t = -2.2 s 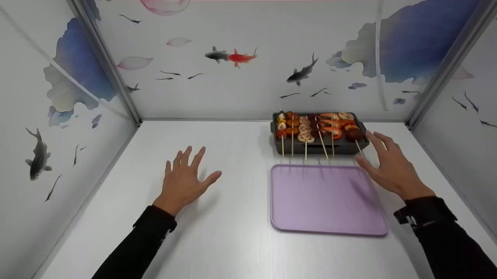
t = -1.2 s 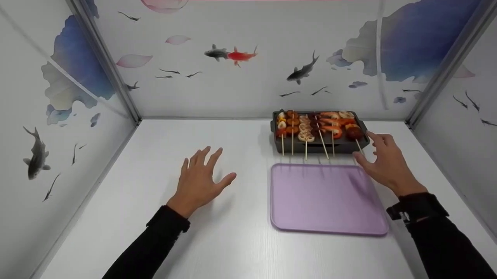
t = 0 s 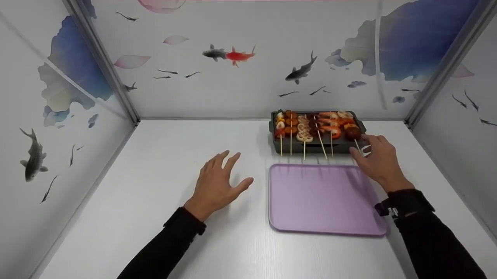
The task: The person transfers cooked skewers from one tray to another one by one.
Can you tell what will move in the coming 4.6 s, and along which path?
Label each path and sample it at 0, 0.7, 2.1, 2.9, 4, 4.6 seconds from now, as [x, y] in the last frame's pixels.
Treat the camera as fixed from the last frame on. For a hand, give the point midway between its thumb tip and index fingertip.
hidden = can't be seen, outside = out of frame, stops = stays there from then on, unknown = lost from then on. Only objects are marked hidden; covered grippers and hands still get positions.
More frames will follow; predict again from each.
left hand: [248, 168] [260, 172] [272, 178] [274, 181] [272, 186] [272, 188]

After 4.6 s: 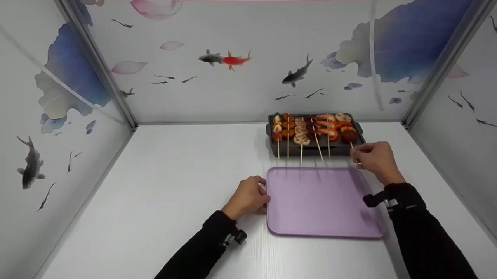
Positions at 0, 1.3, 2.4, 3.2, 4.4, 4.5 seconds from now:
mushroom, pepper and lotus root skewer: [346, 129] [348, 131] [339, 138] [325, 146] [304, 165] [302, 168]
right hand: [354, 153] [353, 158] [345, 169] [332, 178] [315, 202] [313, 204]

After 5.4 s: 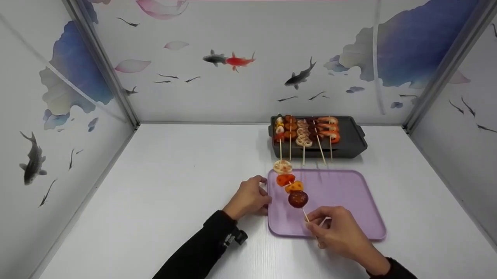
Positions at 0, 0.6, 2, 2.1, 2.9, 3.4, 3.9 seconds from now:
mushroom, pepper and lotus root skewer: [294, 188] [291, 192] [282, 196] stops
right hand: [310, 225] [305, 227] [286, 229] [287, 229] [295, 218] [301, 208] [314, 192]

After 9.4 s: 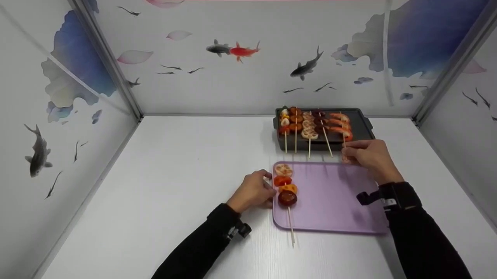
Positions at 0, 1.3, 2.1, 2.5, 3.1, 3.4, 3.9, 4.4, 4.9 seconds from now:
shrimp skewer: [342, 127] [343, 127] [343, 130] [341, 130] [337, 133] [335, 137] [331, 145] [326, 152] [320, 160]
right hand: [347, 148] [348, 151] [348, 156] [346, 159] [343, 165] [342, 170] [339, 179] [335, 188] [329, 197]

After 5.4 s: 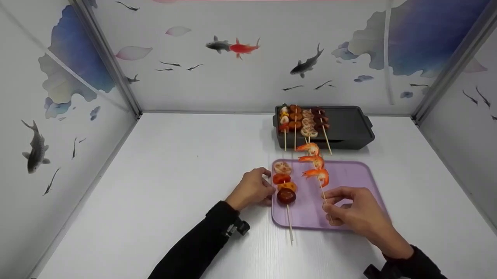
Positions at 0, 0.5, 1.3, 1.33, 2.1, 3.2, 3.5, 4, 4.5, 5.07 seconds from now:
shrimp skewer: [316, 166] [314, 173] [312, 183] [312, 184] [300, 183] stops
right hand: [326, 203] [325, 211] [323, 220] [323, 220] [312, 214] [306, 215] [306, 214] [307, 213] [310, 209] [317, 198]

